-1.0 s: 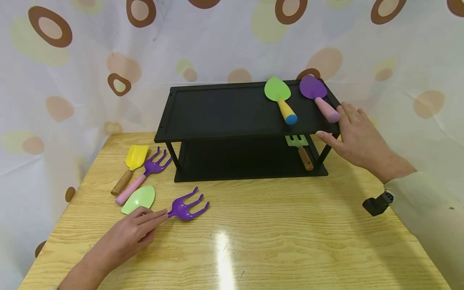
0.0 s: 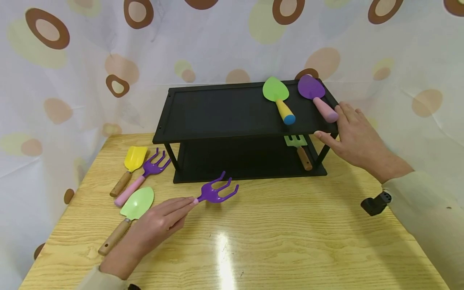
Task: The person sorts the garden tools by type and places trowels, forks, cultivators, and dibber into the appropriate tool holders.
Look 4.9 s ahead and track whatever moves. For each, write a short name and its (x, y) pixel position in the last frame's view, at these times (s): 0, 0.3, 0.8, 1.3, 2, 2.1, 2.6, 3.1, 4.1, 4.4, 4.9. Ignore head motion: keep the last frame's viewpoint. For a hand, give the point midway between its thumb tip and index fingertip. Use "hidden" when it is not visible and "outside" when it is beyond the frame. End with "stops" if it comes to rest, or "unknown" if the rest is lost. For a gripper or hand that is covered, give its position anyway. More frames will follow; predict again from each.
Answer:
purple hand rake with pink handle: (198, 200) (214, 187) (235, 175) (246, 169) (251, 159) (251, 158) (254, 161) (256, 161) (264, 152) stops
left hand: (199, 206) (215, 195) (236, 184) (246, 178) (254, 166) (254, 166) (258, 173) (261, 180) (272, 167) (274, 168) (280, 168)

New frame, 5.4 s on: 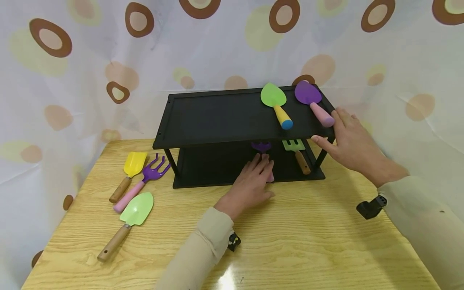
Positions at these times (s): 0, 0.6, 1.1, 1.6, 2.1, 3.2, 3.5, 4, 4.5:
left hand: (277, 175) (261, 185) (240, 193) (215, 198) (193, 208) (144, 229) (141, 233) (136, 231) (138, 225)

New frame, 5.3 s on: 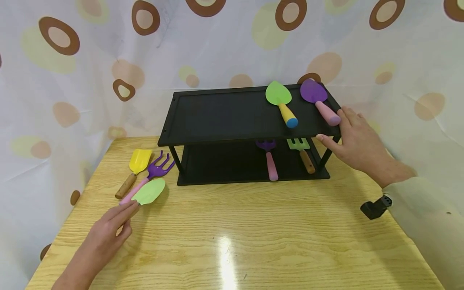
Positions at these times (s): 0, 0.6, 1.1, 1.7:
light green trowel with wooden handle: (137, 201) (131, 185) (131, 171) (130, 152)
left hand: (143, 209) (140, 196) (144, 181) (139, 164)

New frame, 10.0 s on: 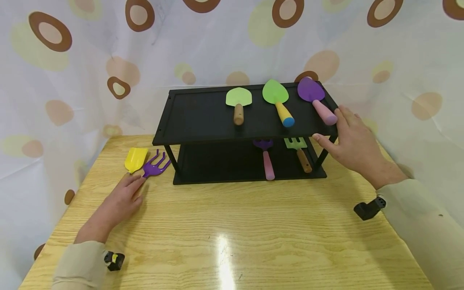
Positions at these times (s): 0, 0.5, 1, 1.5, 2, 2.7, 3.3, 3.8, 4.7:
purple hand rake with pink handle: (144, 177) (146, 179) (148, 178) (149, 173) (147, 172) (135, 181) (133, 193) (152, 193) (193, 178)
left hand: (153, 184) (150, 186) (153, 185) (156, 179) (156, 179) (141, 189) (137, 200) (154, 200) (195, 187)

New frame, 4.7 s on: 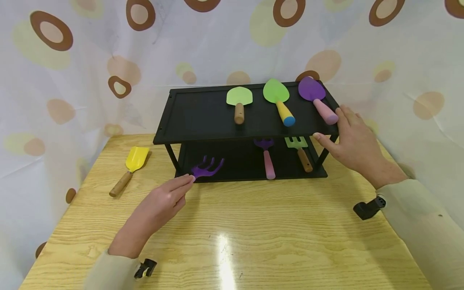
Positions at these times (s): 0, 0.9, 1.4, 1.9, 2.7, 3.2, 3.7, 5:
purple hand rake with pink handle: (193, 178) (220, 164) (220, 164) (226, 157) (234, 153) stops
left hand: (196, 186) (222, 173) (226, 175) (232, 167) (242, 165) (247, 170) (246, 168) (231, 179)

